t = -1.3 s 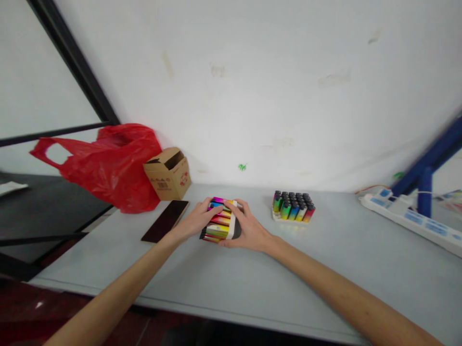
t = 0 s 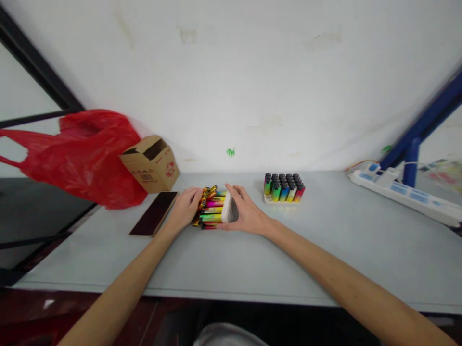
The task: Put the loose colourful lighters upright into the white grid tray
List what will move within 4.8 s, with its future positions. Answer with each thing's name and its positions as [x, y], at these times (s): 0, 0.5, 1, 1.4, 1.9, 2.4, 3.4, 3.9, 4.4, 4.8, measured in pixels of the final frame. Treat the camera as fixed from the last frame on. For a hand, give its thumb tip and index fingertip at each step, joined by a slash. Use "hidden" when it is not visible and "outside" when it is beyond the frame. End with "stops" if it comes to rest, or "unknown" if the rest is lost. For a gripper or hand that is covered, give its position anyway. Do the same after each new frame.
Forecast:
white grid tray: [228, 208] [229, 206] [230, 206] [232, 207] [230, 206] [238, 203] [321, 199] [311, 186] stops
white grid tray: [282, 200] [282, 200] [282, 200] [282, 200] [282, 200] [282, 200] [282, 200] [288, 196] [264, 206] [252, 202]
bunch of colourful lighters: [212, 208] [213, 208] [195, 209] [199, 212] [191, 210] [193, 214] [194, 210] stops
left hand: [203, 190]/[206, 195] [214, 193]/[216, 185] [225, 201]/[230, 196] [213, 194]/[218, 198] [225, 204]/[231, 195] [225, 208]/[229, 201] [235, 210]/[240, 200] [298, 195]/[299, 172] [279, 190]/[267, 178] [248, 180]/[241, 179]
right hand: [218, 229]/[226, 183] [219, 230]/[225, 183] [221, 230]/[225, 182] [226, 232]/[227, 184] [223, 234]/[225, 185] [231, 227]/[230, 184] [320, 215]/[321, 183] [302, 194]/[313, 183] [285, 187]/[287, 176] [239, 219]/[252, 174]

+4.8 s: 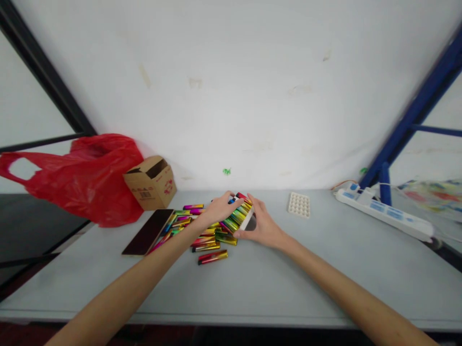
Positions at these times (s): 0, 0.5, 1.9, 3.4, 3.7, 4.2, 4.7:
bunch of colourful lighters: [189, 229] [189, 229] [193, 231] stops
left hand: [243, 199]/[237, 198] [233, 203]/[227, 204] [213, 204]/[213, 213] [225, 207]/[227, 204] [233, 218]/[238, 208] [214, 212]/[222, 206] [236, 217]/[239, 211]
right hand: [234, 238]/[246, 194] [235, 237]/[235, 196] stops

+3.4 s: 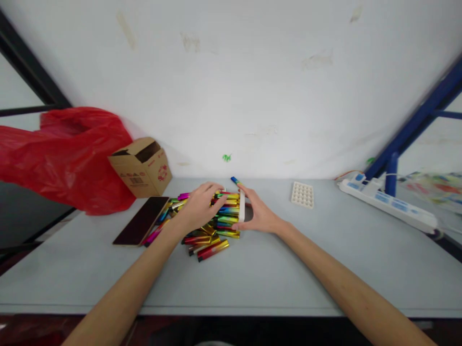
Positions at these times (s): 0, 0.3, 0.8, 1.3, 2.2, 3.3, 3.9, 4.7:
left hand: [225, 196]/[227, 192] [234, 207]/[239, 197] [213, 201]/[221, 195] [237, 206]/[240, 201] [227, 208]/[234, 195] [236, 213]/[237, 213] [241, 226]/[242, 206] [239, 228]/[239, 206]

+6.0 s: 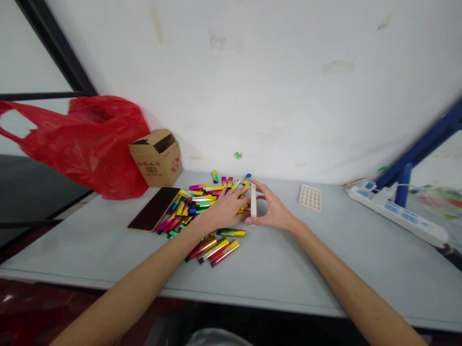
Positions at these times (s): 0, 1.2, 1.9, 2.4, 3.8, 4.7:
white grid tray: [310, 198] [313, 195] [290, 223] [265, 214] [272, 210] [271, 214]
white grid tray: [253, 202] [280, 192] stops
green and gold lighter: [215, 177] [215, 177] [215, 177] [216, 177] [243, 195] [252, 193]
left hand: [247, 214]/[249, 205] [249, 219]/[247, 206] [228, 194]/[229, 194] [217, 172]/[210, 170] [256, 193]/[243, 208] [262, 198]/[251, 195]
right hand: [246, 224]/[249, 181] [279, 200]/[289, 187] [306, 236]/[284, 223] [265, 225]/[264, 210] [276, 224]/[276, 197] [281, 231]/[277, 199]

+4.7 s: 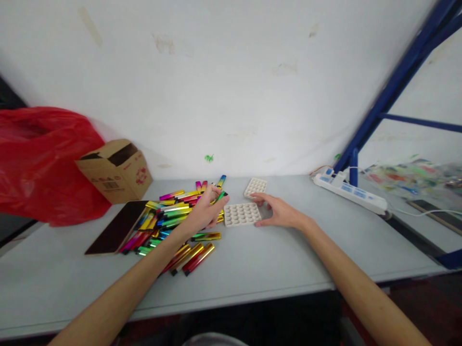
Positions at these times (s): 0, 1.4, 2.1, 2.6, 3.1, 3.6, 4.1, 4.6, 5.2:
green and gold lighter: [220, 195] [254, 198] stops
blue and gold lighter: [222, 182] [222, 182] [221, 181] [223, 171] [223, 195] [227, 198] [227, 195] [224, 195] [226, 200]
left hand: [232, 198]/[222, 196] [257, 197]/[258, 197] [225, 185]/[217, 185] [225, 175]/[221, 172] [229, 187]/[228, 191] [233, 189]/[239, 191] [239, 194]/[236, 200] [235, 191]/[225, 207] [235, 198]/[226, 209]
right hand: [256, 226]/[251, 196] [255, 225]/[263, 208] [249, 225]/[256, 210] [249, 225]/[256, 210] [250, 225]/[255, 208] [251, 225]/[254, 207] [252, 224]/[255, 207] [252, 223]/[256, 209] [252, 223]/[258, 210]

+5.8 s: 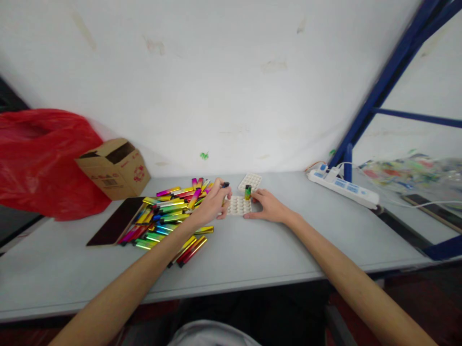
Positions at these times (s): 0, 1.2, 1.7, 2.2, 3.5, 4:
blue and gold lighter: [224, 186] [248, 193] stops
green and gold lighter: [204, 230] [204, 230] [208, 213] [213, 196] [223, 188] [211, 195]
left hand: [235, 191]/[230, 192] [251, 197]/[257, 185] unknown

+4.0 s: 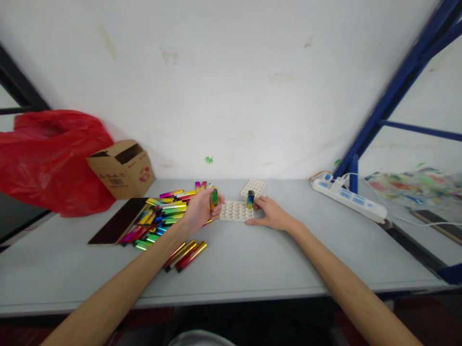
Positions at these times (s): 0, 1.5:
green and gold lighter: [214, 199] [249, 202]
left hand: [217, 191]/[220, 200] [250, 203]/[252, 199]

